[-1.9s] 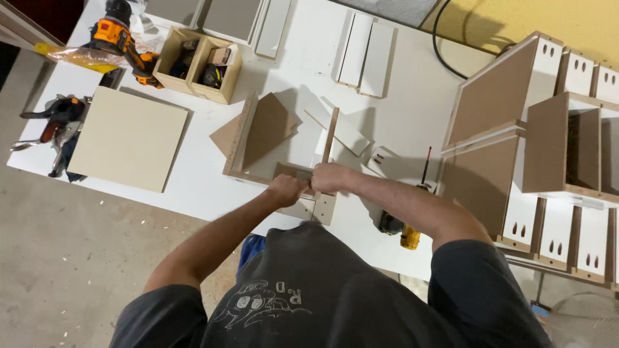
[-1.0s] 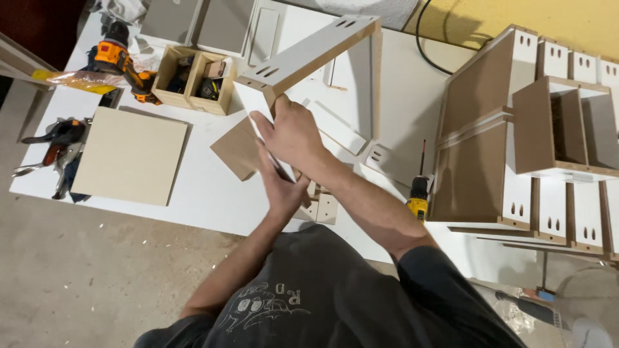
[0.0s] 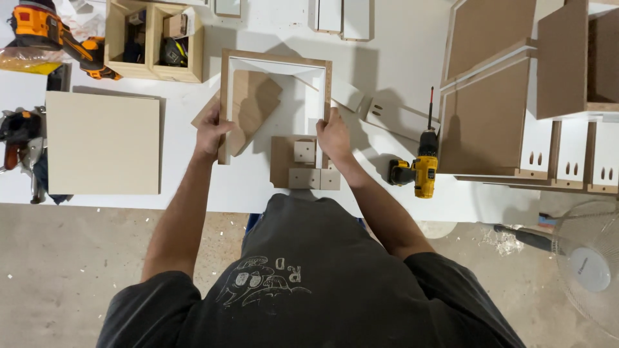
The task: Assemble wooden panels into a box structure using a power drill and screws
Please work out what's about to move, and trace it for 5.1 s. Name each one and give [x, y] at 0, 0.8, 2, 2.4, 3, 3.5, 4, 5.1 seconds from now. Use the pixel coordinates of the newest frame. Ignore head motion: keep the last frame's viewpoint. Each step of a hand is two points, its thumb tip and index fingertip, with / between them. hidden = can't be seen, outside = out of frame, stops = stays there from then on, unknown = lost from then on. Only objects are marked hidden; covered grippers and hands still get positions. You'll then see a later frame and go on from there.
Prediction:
left hand: [239, 126]/[224, 98] [236, 127]/[225, 103] [235, 129]/[226, 106] [234, 129]/[225, 106] [236, 125]/[226, 104] [315, 174]/[310, 143] stops
right hand: [322, 121]/[330, 112] [317, 122]/[326, 113] [317, 121]/[323, 120] [311, 126]/[323, 123] stops

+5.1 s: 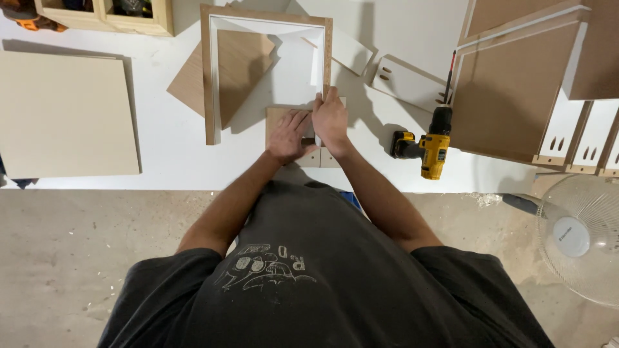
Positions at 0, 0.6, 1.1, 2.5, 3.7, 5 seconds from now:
three-sided white wooden drawer frame: [266, 77] [266, 80] [271, 78] [271, 75] [292, 106] [282, 92]
left hand: [318, 148]/[312, 116] [315, 136]/[315, 115] [328, 159]/[313, 119] [330, 172]/[314, 124] [332, 161]/[291, 145] [331, 162]/[292, 139]
right hand: [317, 96]/[326, 96] [319, 97]/[327, 91] [319, 96]/[328, 90] [321, 27]/[329, 37] [367, 41]/[370, 42] [357, 29]/[357, 22]

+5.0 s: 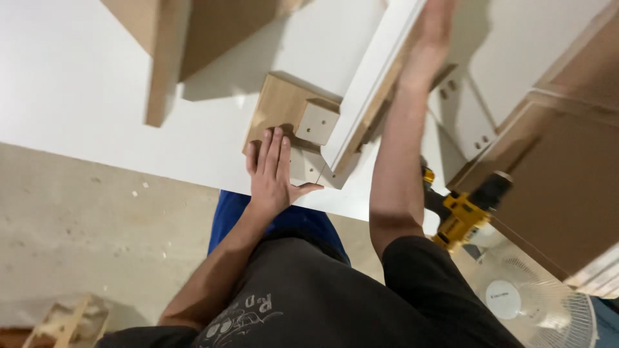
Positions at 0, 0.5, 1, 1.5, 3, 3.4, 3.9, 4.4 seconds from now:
three-sided white wooden drawer frame: [285, 43] [286, 29] [287, 53] [300, 61] stops
wooden corner jig with white blocks: [305, 130] [305, 129] [305, 141] [318, 145] stops
white panel with pocket holes: [462, 114] [462, 114] [462, 114] [462, 114] outside [206, 153] [185, 170] [276, 57]
left hand: [327, 186]/[285, 137] [291, 185]/[279, 139] [281, 175]/[277, 132] [252, 161]/[242, 156] [192, 211]/[193, 213] [309, 329]/[287, 277] [177, 289]/[178, 231] [289, 113]/[270, 66]
right hand: [440, 3]/outside [316, 128]/[379, 104] [321, 140]/[391, 108] [453, 30]/[437, 55] outside [286, 241]/[252, 274] outside/[176, 347] [258, 229]/[261, 226]

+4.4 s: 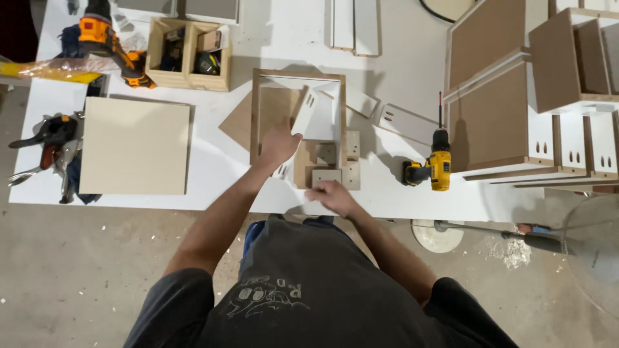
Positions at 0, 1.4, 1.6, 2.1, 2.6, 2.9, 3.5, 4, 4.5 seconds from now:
wooden corner jig with white blocks: [327, 162] [327, 162] [327, 162] [327, 163] [337, 145] [344, 141] stops
white panel with pocket holes: [295, 133] [295, 167] [295, 168] [298, 166] [314, 165] [318, 159] [320, 161] [329, 157] [330, 159]
left hand: [302, 134]/[290, 123] [300, 169]/[303, 167] [308, 170]/[304, 167] [325, 160]/[314, 163] [337, 154]/[326, 157] [340, 147]/[327, 151] [342, 143]/[329, 152] [337, 149]/[330, 156] [344, 147]/[340, 152]
right hand: [306, 191]/[309, 198] [328, 169]/[328, 167] [328, 166]/[330, 160] [353, 172]/[361, 159] [366, 140]/[368, 128] [368, 141]/[379, 133] [431, 155]/[435, 149] [572, 68]/[570, 56] [584, 61]/[578, 58]

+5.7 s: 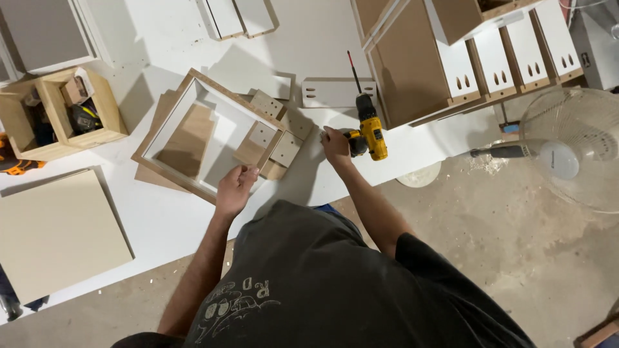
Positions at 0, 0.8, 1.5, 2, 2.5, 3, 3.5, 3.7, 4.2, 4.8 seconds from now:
yellow and black cordless drill: [368, 132] [368, 132] [368, 132] [368, 135] [289, 228] [223, 282] [232, 289] [238, 274] [249, 247] [257, 226]
small screw: hidden hidden [309, 181] [288, 170] [234, 146] [215, 175] [235, 183] [258, 178] [275, 164] [278, 149]
left hand: [260, 170]/[252, 171] [263, 170]/[262, 169] [307, 183]/[306, 181] [284, 171]/[285, 169] [228, 146]/[227, 144] [212, 169]/[212, 166] [239, 177]/[240, 168] [263, 171]/[261, 164] [281, 158]/[276, 158] [276, 143]/[296, 116]
right hand: [323, 135]/[323, 129] outside [313, 179]/[316, 174] [350, 140]/[356, 136] [282, 227]/[292, 213] [229, 271]/[238, 252] [238, 276]/[245, 262] [251, 266]/[253, 257] [262, 244]/[261, 239] [270, 227]/[266, 219]

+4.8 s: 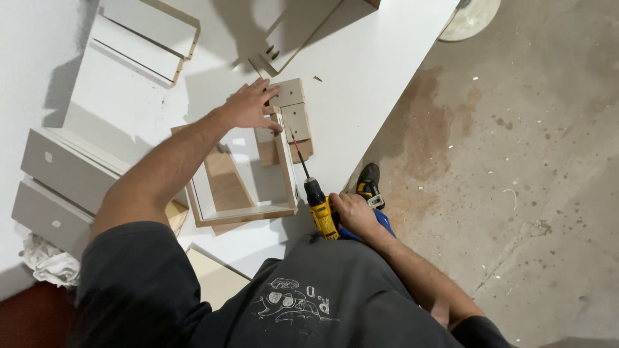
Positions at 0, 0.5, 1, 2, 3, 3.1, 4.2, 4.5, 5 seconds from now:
yellow and black cordless drill: [324, 213] [325, 197] [338, 140] [340, 181] [323, 196] [322, 195] [318, 185] stops
small screw: [291, 131] [304, 109] [307, 23] [313, 77] [285, 123] stops
left hand: [282, 131]/[279, 89] [283, 133]/[282, 88] [284, 133]/[282, 91] [283, 136]/[284, 92] [284, 135]/[281, 92] [284, 134]/[278, 94] [284, 132]/[275, 108] stops
right hand: [339, 203]/[331, 198] [340, 189]/[332, 181] [333, 145]/[337, 131] [343, 178]/[343, 163] [333, 189]/[330, 184] [332, 189]/[330, 184] [328, 185]/[333, 188] stops

